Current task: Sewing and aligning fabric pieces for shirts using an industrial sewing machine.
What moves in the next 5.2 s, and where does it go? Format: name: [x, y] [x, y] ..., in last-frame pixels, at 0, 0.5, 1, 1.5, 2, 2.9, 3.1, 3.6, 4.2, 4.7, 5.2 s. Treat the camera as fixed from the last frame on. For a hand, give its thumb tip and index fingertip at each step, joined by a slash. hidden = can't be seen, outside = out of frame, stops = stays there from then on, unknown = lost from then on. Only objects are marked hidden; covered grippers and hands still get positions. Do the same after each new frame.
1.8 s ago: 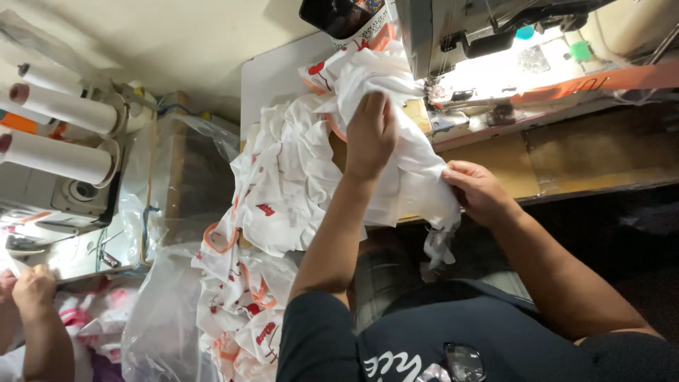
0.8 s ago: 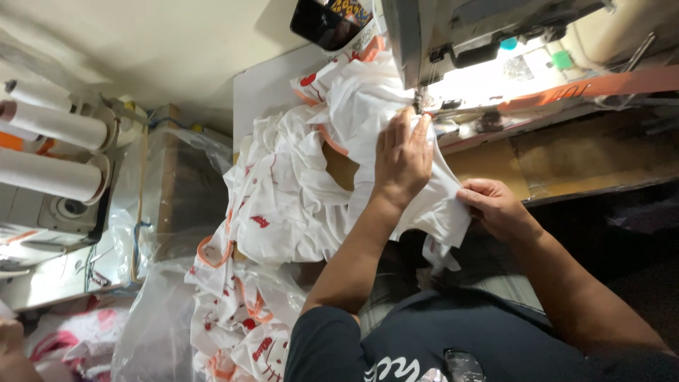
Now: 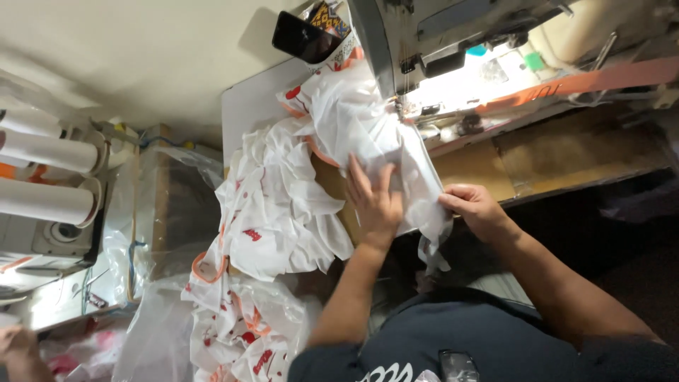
white printed shirt with orange trim: [382, 143] [387, 138] [397, 147] [402, 149] [403, 155] [403, 156] [392, 158] [365, 118] [341, 95] [376, 183] [431, 172]
left hand: [391, 186]/[390, 167] [366, 132]/[350, 113] [397, 221]/[404, 221] [402, 229]/[412, 224] [396, 235]/[409, 231] [395, 229]/[407, 219] [373, 198]/[382, 193] [373, 123]/[371, 107] [369, 107]/[376, 88] [393, 227]/[397, 224] [419, 290]/[427, 270]
right hand: [440, 197]/[438, 203] [437, 195]/[435, 202] [414, 161]/[416, 165] [515, 174]/[516, 178] [510, 186]/[485, 168] [423, 158]/[424, 166] [433, 166]/[431, 176] [427, 164]/[426, 170] [420, 147]/[409, 134] [432, 176]/[411, 172] [526, 151]/[520, 153]

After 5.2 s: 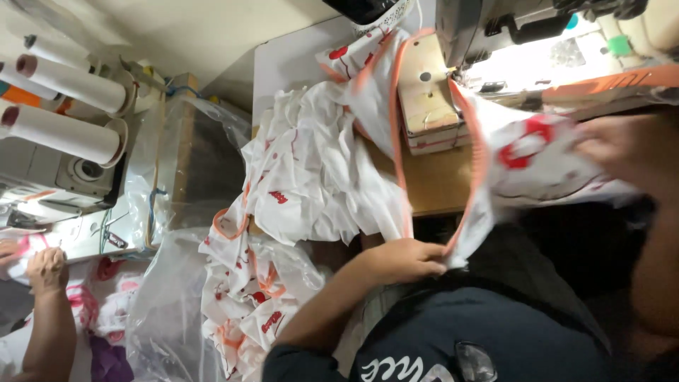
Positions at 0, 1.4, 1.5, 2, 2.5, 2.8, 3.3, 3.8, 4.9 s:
white printed shirt with orange trim: [472, 154] [432, 157] [435, 154] [434, 130] [440, 118] [428, 125] [428, 132] [426, 126] [387, 92]
white printed shirt with orange trim: [306, 170] [306, 170] [306, 170] [306, 170] [306, 170] [306, 170] [306, 170] [306, 170] [285, 171]
left hand: [443, 271]/[450, 254] [437, 140]/[443, 116] [445, 135]/[450, 110] [440, 141]/[441, 137] [432, 110]/[425, 85] [414, 71]/[412, 48] [411, 192]/[406, 184] [397, 179]/[414, 170] [325, 167]/[328, 164]
right hand: [579, 144]/[570, 146] [506, 187]/[502, 196] [510, 180]/[504, 188] [510, 162]/[505, 171] [483, 180]/[482, 186] [465, 157]/[463, 159] [483, 162]/[485, 132] [488, 166]/[485, 144] [365, 155]/[364, 125]

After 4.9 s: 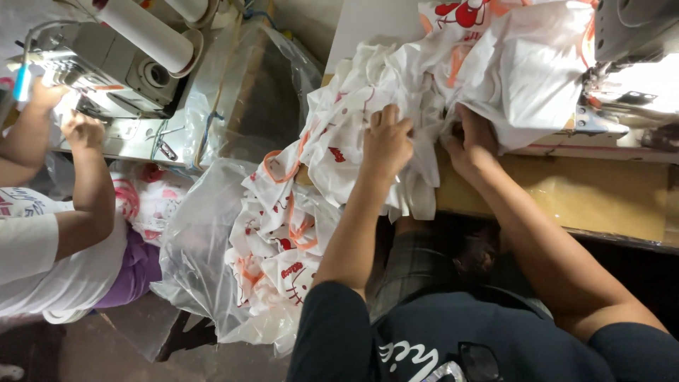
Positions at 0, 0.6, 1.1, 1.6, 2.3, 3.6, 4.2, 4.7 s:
white printed shirt with orange trim: [515, 74] [529, 92] [529, 92] [529, 92] [529, 92] [529, 92] hidden hidden
white printed shirt with orange trim: [366, 133] [421, 269] [413, 178] [407, 172] [522, 173] [555, 138] [561, 140] [572, 161]
left hand: [401, 139]/[405, 137] [424, 189]/[439, 185] [351, 128]/[348, 102] [410, 245]/[415, 235] [538, 142]/[564, 107] [553, 140]/[553, 141] [523, 70]/[523, 35] [506, 215]/[531, 216]
right hand: [448, 139]/[459, 105] [478, 261]/[465, 267] [518, 193]/[511, 174] [525, 189]/[515, 181] [541, 204]/[532, 198] [564, 211]/[560, 222] [571, 162]/[568, 167] [595, 225]/[583, 207]

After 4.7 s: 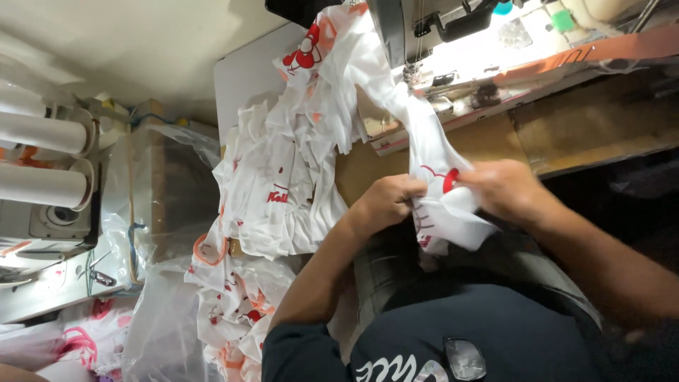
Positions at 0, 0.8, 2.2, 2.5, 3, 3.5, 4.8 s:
white printed shirt with orange trim: [424, 143] [405, 137] [349, 56] [389, 148] [409, 173] [320, 169] [387, 138]
left hand: [410, 204]/[428, 196] [372, 174]/[387, 162] [357, 78]/[351, 59] [389, 175]/[385, 156] [395, 233]/[408, 217] [314, 200]/[307, 201] [416, 180]/[419, 162]
right hand: [473, 183]/[456, 173] [442, 142]/[438, 151] [428, 141]/[423, 123] [406, 178]/[396, 180] [465, 174]/[463, 177] [366, 218]/[369, 202] [461, 158]/[461, 158]

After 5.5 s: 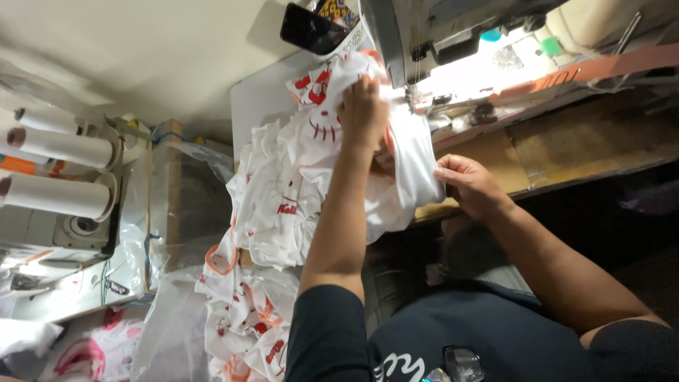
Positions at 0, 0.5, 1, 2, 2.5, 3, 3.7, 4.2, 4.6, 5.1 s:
white printed shirt with orange trim: [382, 143] [384, 161] [387, 159] [364, 102] [343, 85] [333, 97] stops
white printed shirt: [281, 196] [281, 196] [281, 196] [281, 196] [284, 194] [319, 207] [302, 210] [312, 203] [333, 200] [375, 183]
left hand: [380, 106]/[377, 83] [399, 235]/[411, 209] [390, 236]/[395, 223] [350, 109]/[354, 85] [275, 188]/[276, 182] [382, 233]/[393, 217] [259, 206]/[260, 195] [345, 242]/[342, 233] [299, 195]/[302, 193] [263, 221]/[264, 208]
right hand: [436, 171]/[437, 174] [440, 188]/[441, 185] [439, 180]/[438, 151] [409, 148]/[412, 142] [337, 131]/[319, 108] [316, 155]/[308, 152] [312, 195]/[317, 183] [346, 185]/[352, 174] [361, 183]/[366, 178] [476, 138]/[471, 134]

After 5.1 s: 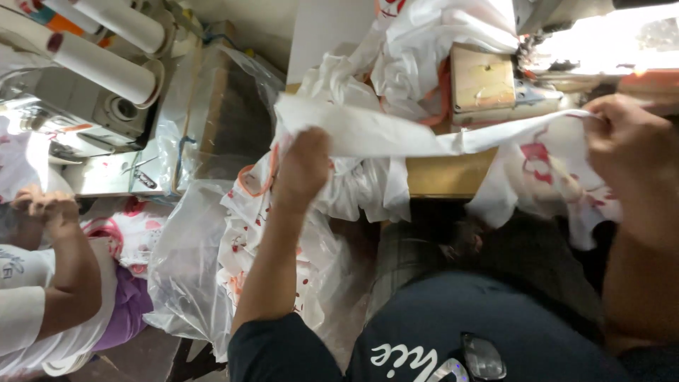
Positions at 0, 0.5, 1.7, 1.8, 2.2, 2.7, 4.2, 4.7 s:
white printed shirt: [451, 143] [438, 162] [454, 153] [457, 152] [460, 132] [485, 111] [515, 147] [496, 139]
left hand: [317, 151]/[321, 138] [399, 144]/[414, 130] [500, 120]/[513, 90] [506, 121]/[515, 88] [513, 101]/[518, 77] [447, 121]/[440, 111] [464, 201]/[474, 199] [443, 196]/[463, 193]
right hand: [590, 121]/[584, 116] [460, 184]/[455, 169] [514, 190]/[504, 186] [521, 185]/[516, 189] [529, 161]/[530, 166] [526, 174]/[534, 188] [618, 197]/[617, 201] [525, 131]/[522, 138]

